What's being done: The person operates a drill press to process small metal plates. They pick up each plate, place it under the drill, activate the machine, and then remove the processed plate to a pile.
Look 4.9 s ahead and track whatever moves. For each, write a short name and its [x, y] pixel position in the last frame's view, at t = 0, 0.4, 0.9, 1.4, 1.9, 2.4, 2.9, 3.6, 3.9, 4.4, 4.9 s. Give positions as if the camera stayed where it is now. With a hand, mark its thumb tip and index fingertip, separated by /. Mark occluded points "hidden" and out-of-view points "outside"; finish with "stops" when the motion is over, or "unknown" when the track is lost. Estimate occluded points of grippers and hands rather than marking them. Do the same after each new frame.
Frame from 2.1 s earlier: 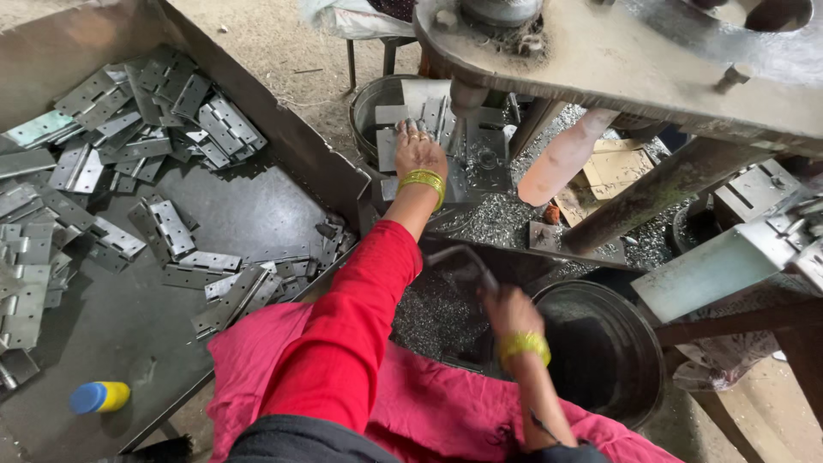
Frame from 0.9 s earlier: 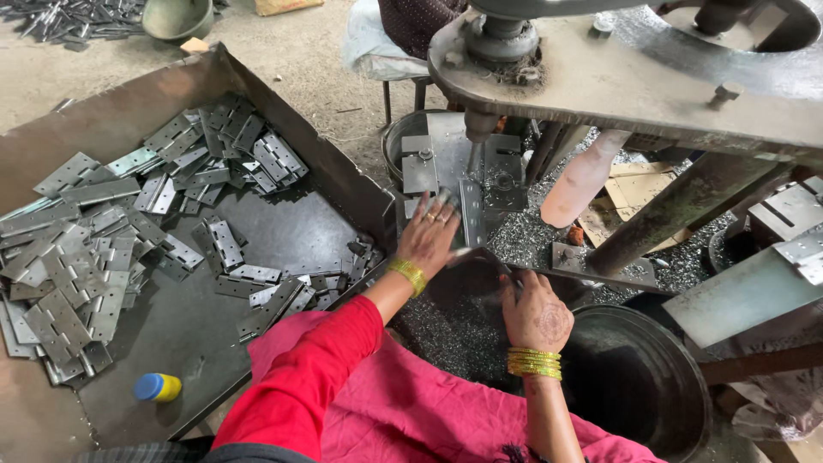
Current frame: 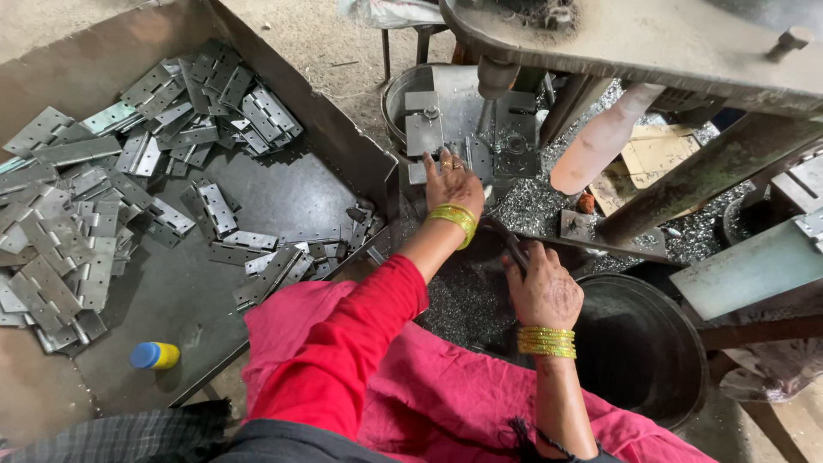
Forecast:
bent metal drill press lever: [507, 240] [509, 256] [507, 250] [510, 249] [512, 246] [512, 243] [513, 252] [515, 239] [528, 238] [531, 228] [541, 235]
steel hinge plate: [468, 159] [472, 154] [469, 134] [469, 126] [470, 116] [471, 107] [468, 106] [465, 88] hidden hidden hidden
steel hinge plate: [242, 247] [242, 247] [242, 247] [242, 247] [242, 247] [242, 247] [242, 247] [242, 247] [242, 247] [255, 250] [213, 190]
left hand: [468, 184]/[460, 160] [472, 177]/[462, 156] [474, 167]/[465, 151] [470, 152]/[463, 133] [467, 147]/[460, 134] [470, 134]/[461, 120] [466, 139]/[457, 122] [463, 139]/[458, 122] [450, 206]/[459, 181] [276, 241]/[247, 239] [265, 203]/[240, 197]
right hand: [506, 258]/[528, 252] [510, 285]/[527, 293] [509, 282]/[529, 294] [515, 271]/[536, 286] [520, 268]/[540, 278] [520, 265]/[539, 281] [518, 273]/[536, 290] [529, 250]/[549, 250] [550, 252]/[565, 260] [568, 249]/[574, 246] [575, 241]/[584, 238]

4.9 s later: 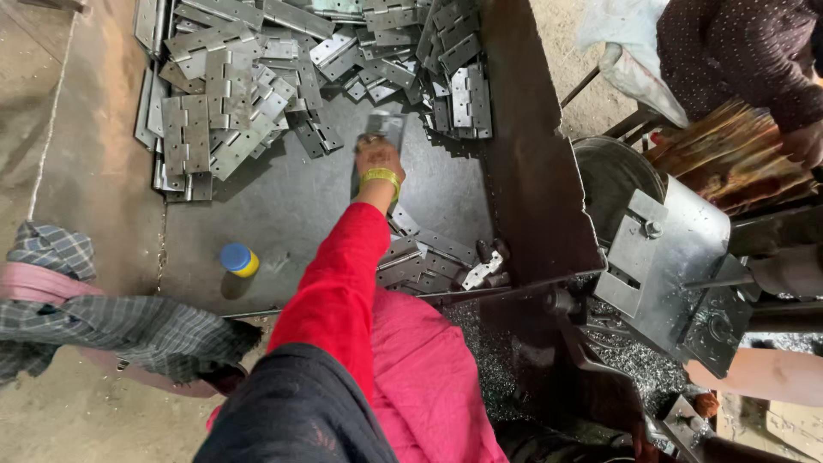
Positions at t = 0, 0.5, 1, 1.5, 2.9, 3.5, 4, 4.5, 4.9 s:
bent metal drill press lever: [624, 386] [617, 378] [608, 381] [611, 385] [612, 387] [587, 383] stops
steel hinge plate: [383, 139] [425, 200] [406, 197] [445, 185] [693, 327] [695, 319] [691, 287] [705, 276] [715, 265]
left hand: [399, 168]/[382, 146] [418, 201]/[419, 182] [404, 200]/[376, 184] [449, 184]/[443, 164] [626, 320]/[626, 285] [611, 315]/[619, 279] [620, 280]/[622, 256] [634, 264]/[637, 239] [638, 257]/[637, 235]
right hand: [660, 422]/[667, 424] [627, 431]/[643, 436] [612, 424]/[636, 426] [612, 418]/[631, 426] [605, 411]/[615, 432] [579, 412]/[581, 436] [576, 413]/[576, 433] stops

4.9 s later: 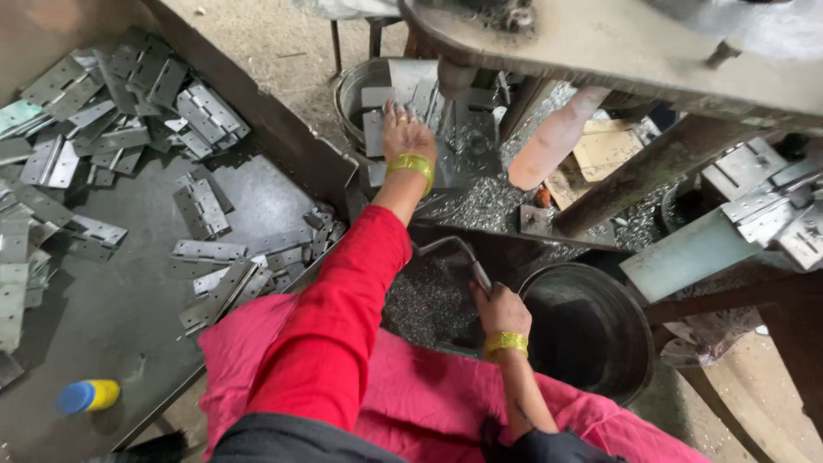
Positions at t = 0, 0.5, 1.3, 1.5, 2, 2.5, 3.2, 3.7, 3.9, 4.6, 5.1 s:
bent metal drill press lever: [465, 251] [468, 242] [472, 244] [473, 238] [481, 240] [476, 244] [477, 242] [479, 240] [469, 244] [483, 244] [482, 233]
steel hinge plate: [426, 107] [431, 161] [427, 160] [427, 149] [432, 151] [427, 135] [427, 132] [426, 124] [423, 116] [426, 98] [423, 104]
left hand: [427, 136]/[418, 121] [420, 196]/[417, 172] [430, 191]/[420, 167] [431, 168]/[425, 157] [435, 181]/[432, 166] [439, 162]/[432, 159] [433, 165]/[429, 165] [431, 150]/[425, 133] [429, 149]/[425, 127] [431, 139]/[424, 122] [229, 247]/[223, 221]
right hand: [474, 280]/[490, 294] [474, 259]/[492, 263] [471, 258]/[495, 258] [475, 259]/[498, 260] [485, 263]/[504, 275] [484, 261]/[508, 275] [485, 260]/[505, 272] [484, 262]/[506, 274] [476, 273]/[495, 285] [496, 273]/[514, 284] [513, 258]/[525, 261]

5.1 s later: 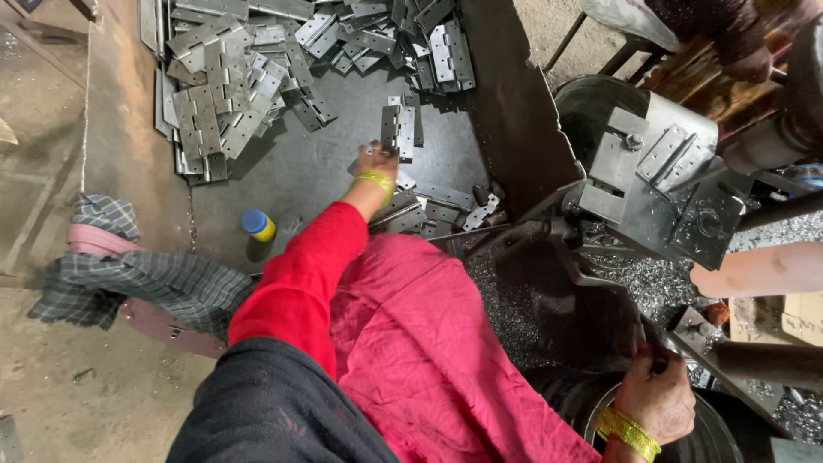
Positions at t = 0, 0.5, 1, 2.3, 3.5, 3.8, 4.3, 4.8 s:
bent metal drill press lever: [625, 302] [627, 302] [620, 301] [615, 308] [601, 312] [618, 312] [607, 308] [606, 308]
steel hinge plate: [386, 174] [361, 167] [401, 135] [641, 210] [635, 191] [641, 176] [660, 167] [670, 149]
left hand: [393, 172]/[400, 149] [345, 174]/[335, 154] [430, 140]/[422, 129] [615, 247]/[635, 224] [605, 231]/[608, 209] [617, 200]/[615, 177] [635, 187]/[639, 159] [635, 156]/[645, 138]
right hand: [645, 347]/[654, 358] [641, 347]/[654, 363] [625, 335]/[646, 341] [616, 335]/[635, 337] [585, 340]/[592, 356] [607, 333]/[614, 358] stops

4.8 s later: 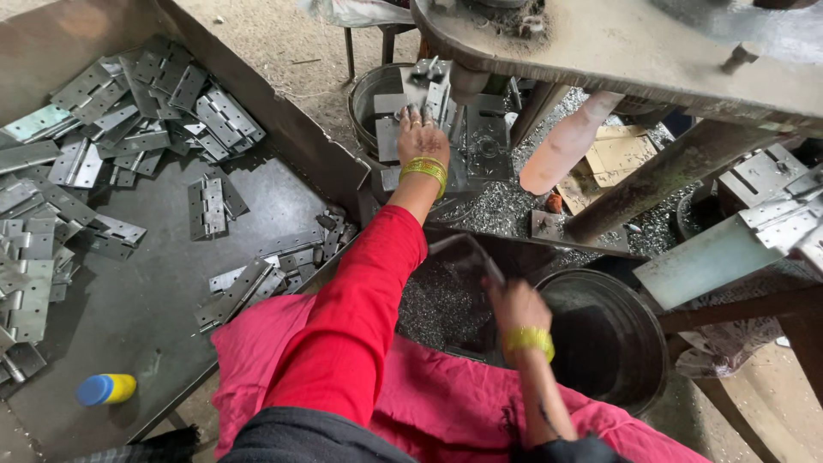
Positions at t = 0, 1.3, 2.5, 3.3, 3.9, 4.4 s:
bent metal drill press lever: [478, 251] [478, 243] [478, 220] [482, 241] [490, 244] [489, 238]
steel hinge plate: [435, 105] [434, 159] [512, 222] [437, 158] [441, 154] [435, 140]
left hand: [425, 121]/[423, 103] [441, 208]/[425, 173] [497, 240]/[483, 224] [435, 194]/[436, 180] [443, 185]/[438, 176] [439, 162]/[436, 159]
right hand: [487, 272]/[508, 289] [482, 258]/[498, 264] [506, 235]/[504, 237] [482, 259]/[500, 251] [492, 263]/[512, 273] [493, 260]/[515, 274]

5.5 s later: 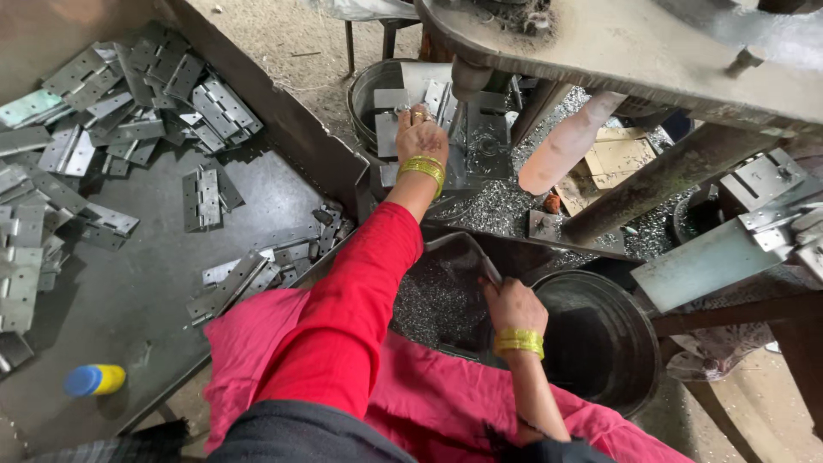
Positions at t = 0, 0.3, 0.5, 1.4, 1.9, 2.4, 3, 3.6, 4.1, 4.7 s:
bent metal drill press lever: [477, 251] [481, 245] [476, 254] [477, 229] [485, 234] [482, 234] [481, 247] stops
steel hinge plate: [203, 199] [203, 199] [203, 199] [203, 199] [219, 187] [253, 215] [435, 162] [440, 155] [442, 153] [436, 135]
steel hinge plate: [228, 190] [228, 190] [228, 190] [228, 190] [237, 226] [288, 224] stops
left hand: [434, 128]/[430, 122] [432, 124]/[429, 116] [433, 126]/[430, 122] [327, 214]/[339, 199] [253, 208]/[218, 191] [266, 226]/[271, 217] [444, 186]/[432, 163] [443, 185]/[437, 169] [444, 192]/[440, 180] [447, 172]/[440, 174]
right hand: [480, 278]/[501, 293] [484, 271]/[503, 286] [479, 285]/[497, 297] [540, 254]/[541, 250] [549, 260]/[551, 259] [520, 250]/[532, 253] [492, 259]/[509, 255] [483, 275]/[504, 284] [491, 265]/[510, 277] [489, 267]/[509, 283]

